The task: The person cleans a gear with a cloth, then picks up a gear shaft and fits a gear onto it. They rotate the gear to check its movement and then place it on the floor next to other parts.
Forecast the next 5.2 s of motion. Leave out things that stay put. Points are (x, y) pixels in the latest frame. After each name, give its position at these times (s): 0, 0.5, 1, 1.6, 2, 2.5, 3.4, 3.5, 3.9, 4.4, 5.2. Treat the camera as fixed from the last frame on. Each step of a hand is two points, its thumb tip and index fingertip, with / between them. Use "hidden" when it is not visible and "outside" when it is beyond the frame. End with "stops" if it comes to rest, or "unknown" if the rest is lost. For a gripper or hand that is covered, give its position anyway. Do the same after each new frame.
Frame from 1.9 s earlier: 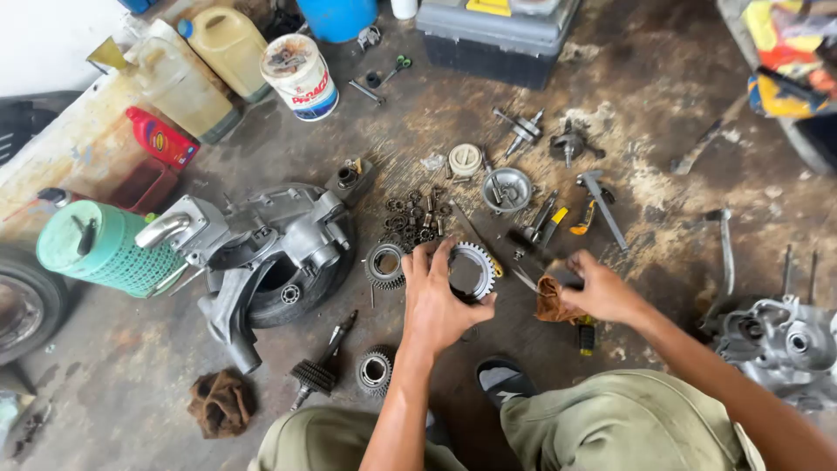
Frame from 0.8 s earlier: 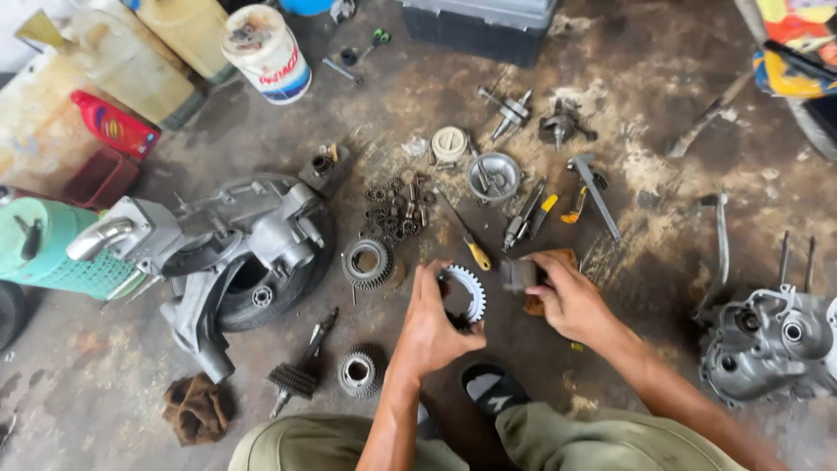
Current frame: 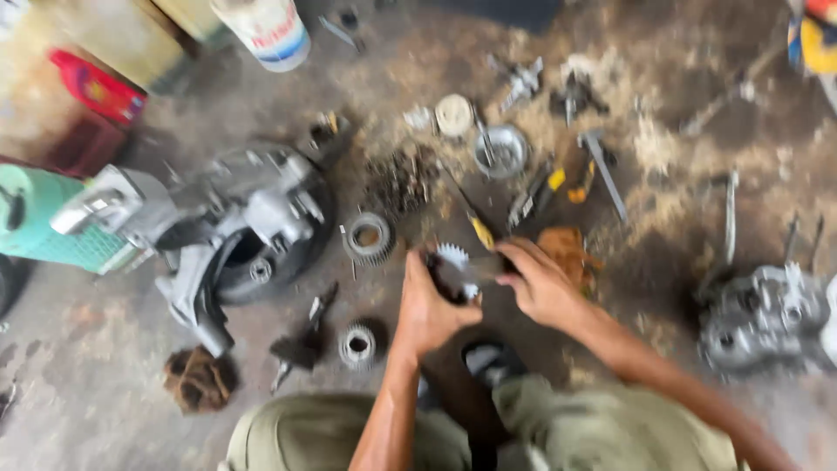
steel ring gear: (452, 273) (423, 259) (460, 278) (454, 290) (444, 273) (436, 275) (441, 276) (441, 277) (442, 271) (436, 269) (435, 268)
wire brush: (487, 267) (500, 225) (502, 250) (506, 263) (514, 266) (494, 274) (500, 259) (498, 256) (479, 255) (489, 275) (490, 282)
left hand: (482, 301)/(436, 242) (450, 271)/(427, 248) (452, 261)/(459, 254) (439, 262)/(447, 269) (423, 248)/(432, 256) (413, 254)/(419, 260) (410, 262)/(419, 268) (411, 264)/(407, 272) (412, 258)/(426, 258) (404, 259)/(419, 255) (407, 261)/(417, 259)
right hand: (501, 275)/(494, 244) (490, 252)/(499, 223) (510, 266)/(496, 247) (507, 276)/(509, 244) (515, 280)/(506, 256) (511, 290)/(505, 262) (498, 286)/(477, 268) (496, 282)/(476, 264) (491, 286)/(483, 257) (496, 287)/(497, 265) (500, 295)/(498, 271)

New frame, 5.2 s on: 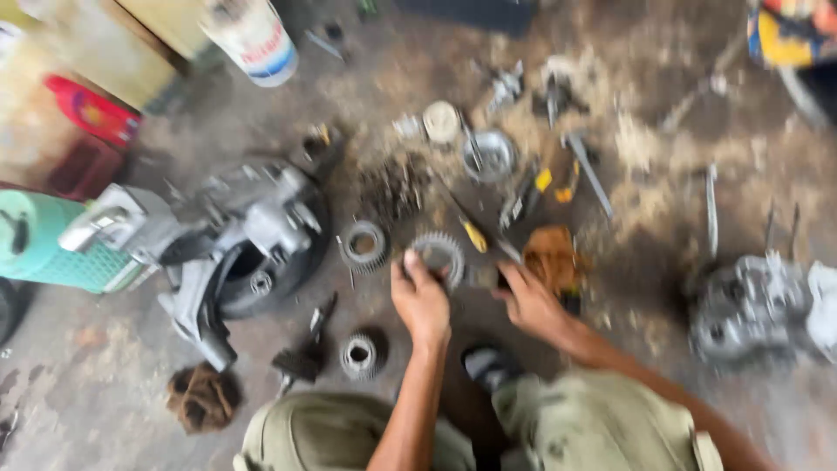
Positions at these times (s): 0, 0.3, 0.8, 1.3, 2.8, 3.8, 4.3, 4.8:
wire brush: (489, 276) (510, 247) (498, 243) (482, 268) (497, 263) (493, 255) (498, 256) (513, 242)
left hand: (408, 256)/(417, 254) (410, 253)/(424, 253) (417, 251)/(436, 260) (417, 249)/(427, 241) (400, 246)/(408, 239) (422, 249)/(437, 253) (406, 245)/(421, 245) (412, 257)/(421, 259)
right hand: (499, 289)/(496, 265) (504, 273)/(490, 248) (499, 271)/(484, 245) (487, 280)/(486, 252) (503, 283)/(508, 257) (495, 276)/(494, 243) (510, 272)/(509, 248) (504, 269)/(489, 248)

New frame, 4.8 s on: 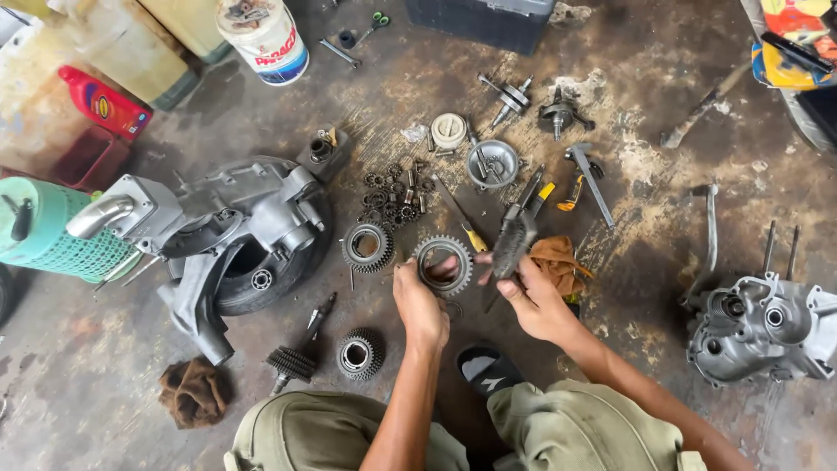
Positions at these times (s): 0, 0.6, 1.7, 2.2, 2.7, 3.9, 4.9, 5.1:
steel ring gear: (442, 266) (450, 278) (425, 261) (438, 272) (444, 272) (429, 267) stops
wire brush: (509, 253) (489, 260) (500, 272) (472, 253) (478, 280) (487, 260) (488, 283) (476, 299)
left hand: (409, 263)/(418, 266) (420, 254)/(435, 268) (388, 252)/(382, 262) (405, 254)/(431, 259) (413, 264)/(436, 272) (394, 257)/(413, 254) (393, 257)/(416, 255) (396, 256)/(409, 254)
right hand: (499, 278)/(485, 258) (493, 286)/(483, 261) (502, 293)/(511, 270) (483, 285)/(473, 263) (478, 298)/(485, 269) (489, 287)/(497, 263) (492, 299)/(493, 276) (485, 309)/(486, 282)

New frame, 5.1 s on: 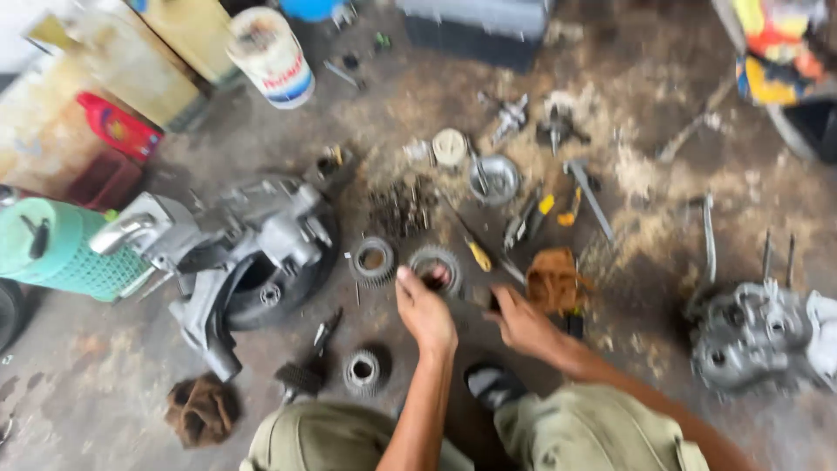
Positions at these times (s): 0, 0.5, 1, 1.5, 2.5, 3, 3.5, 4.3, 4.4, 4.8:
steel ring gear: (433, 272) (437, 273) (446, 270) (447, 268) (459, 283) (467, 298) (467, 307) (459, 296) (465, 295) (447, 275)
wire brush: (484, 305) (476, 300) (500, 306) (510, 344) stops
orange cloth: (556, 280) (556, 280) (556, 280) (557, 254) (472, 310) (472, 354) (476, 346) (448, 314) (441, 321) (435, 313)
left hand: (406, 262)/(417, 261) (406, 267)/(427, 262) (410, 262)/(434, 264) (406, 255)/(439, 267) (410, 264)/(462, 250) (429, 270)/(457, 257) (431, 267)/(469, 260) (418, 267)/(458, 258) (420, 266)/(462, 257) (417, 259)/(458, 242)
right hand: (491, 316)/(492, 289) (479, 315)/(479, 288) (506, 323)/(512, 308) (540, 275)/(563, 238) (491, 265)/(470, 252) (464, 275)/(480, 285) (479, 261)/(480, 272) (447, 304)/(442, 298) (456, 293)/(453, 289) (444, 310)/(437, 305)

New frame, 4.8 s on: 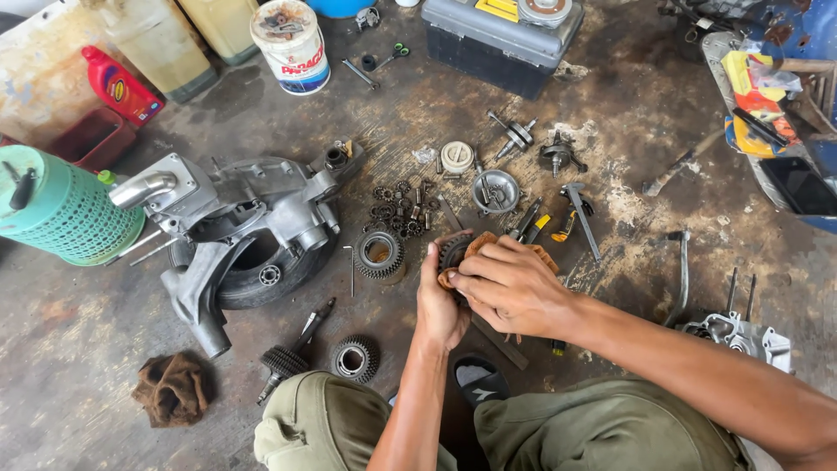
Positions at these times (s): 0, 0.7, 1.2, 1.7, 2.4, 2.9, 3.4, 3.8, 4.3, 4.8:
orange cloth: (500, 256) (499, 273) (509, 285) (501, 273) (486, 280) (487, 283) (490, 295) (489, 280) (484, 321) (527, 242)
left hand: (430, 243)/(468, 232) (414, 246)/(453, 224) (412, 243)/(453, 225) (411, 240)/(454, 224) (416, 234)/(463, 233) (426, 233)/(468, 235) (413, 232)/(461, 226) (424, 237)/(467, 228) (438, 234)/(466, 230) (457, 221)/(464, 239)
right hand: (460, 288)/(453, 284) (485, 280)/(483, 271) (493, 260)/(494, 254) (477, 265)/(486, 263) (482, 283)/(473, 276) (488, 285)/(472, 276) (487, 290)/(487, 284) (490, 284)/(482, 285) (481, 293)/(474, 281) (470, 297)/(476, 292)

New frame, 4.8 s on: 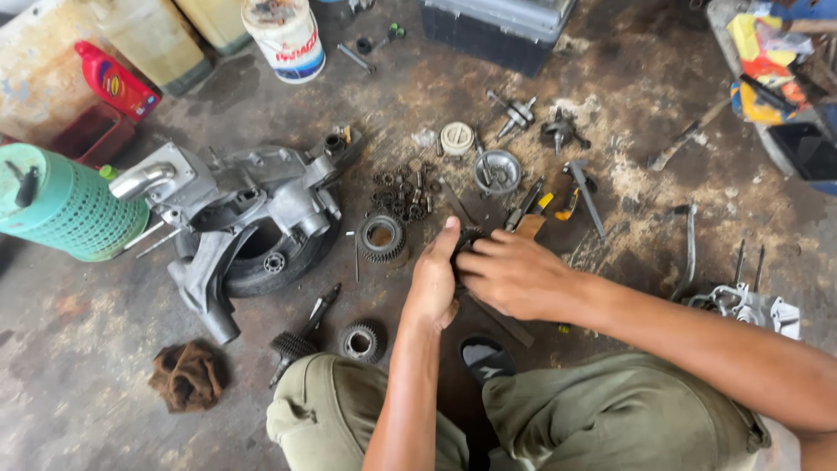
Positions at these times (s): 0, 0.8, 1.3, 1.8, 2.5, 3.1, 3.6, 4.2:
steel ring gear: (464, 249) (459, 256) (464, 251) (469, 250) (463, 253) (464, 254) (447, 257) (443, 250)
orange cloth: (526, 230) (499, 280) (485, 330) (492, 296) (453, 255) (450, 262) (474, 293) (472, 334)
left hand: (454, 210)/(462, 230) (420, 220)/(472, 214) (431, 227)/(475, 216) (436, 225)/(480, 217) (427, 216)/(472, 238) (425, 232)/(471, 242) (407, 235)/(441, 223) (389, 238)/(440, 208)
right hand: (468, 287)/(475, 282) (502, 264)/(486, 260) (460, 287)/(451, 264) (464, 279)/(459, 284) (462, 270)/(457, 268) (465, 289)/(451, 276) (473, 262)/(471, 249) (459, 299)/(433, 294)

